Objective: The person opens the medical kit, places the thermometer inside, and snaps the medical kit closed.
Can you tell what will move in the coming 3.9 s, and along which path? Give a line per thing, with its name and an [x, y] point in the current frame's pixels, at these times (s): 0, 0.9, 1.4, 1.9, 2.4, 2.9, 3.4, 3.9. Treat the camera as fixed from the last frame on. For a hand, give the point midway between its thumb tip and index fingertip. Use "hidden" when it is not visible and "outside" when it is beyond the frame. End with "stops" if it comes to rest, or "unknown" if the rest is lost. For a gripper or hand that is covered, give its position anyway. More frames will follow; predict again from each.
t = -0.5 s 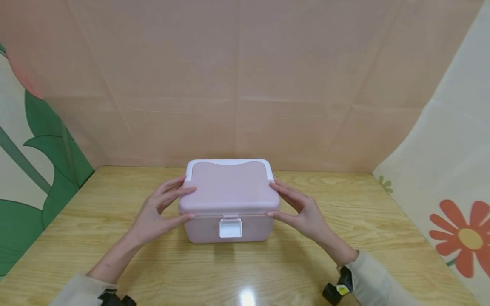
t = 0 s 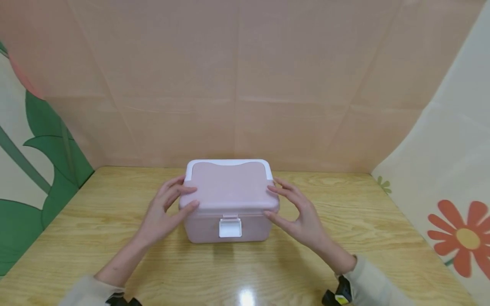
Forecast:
right hand: [277, 203] [245, 239] [247, 237] [246, 231] [247, 222] [241, 223] stops

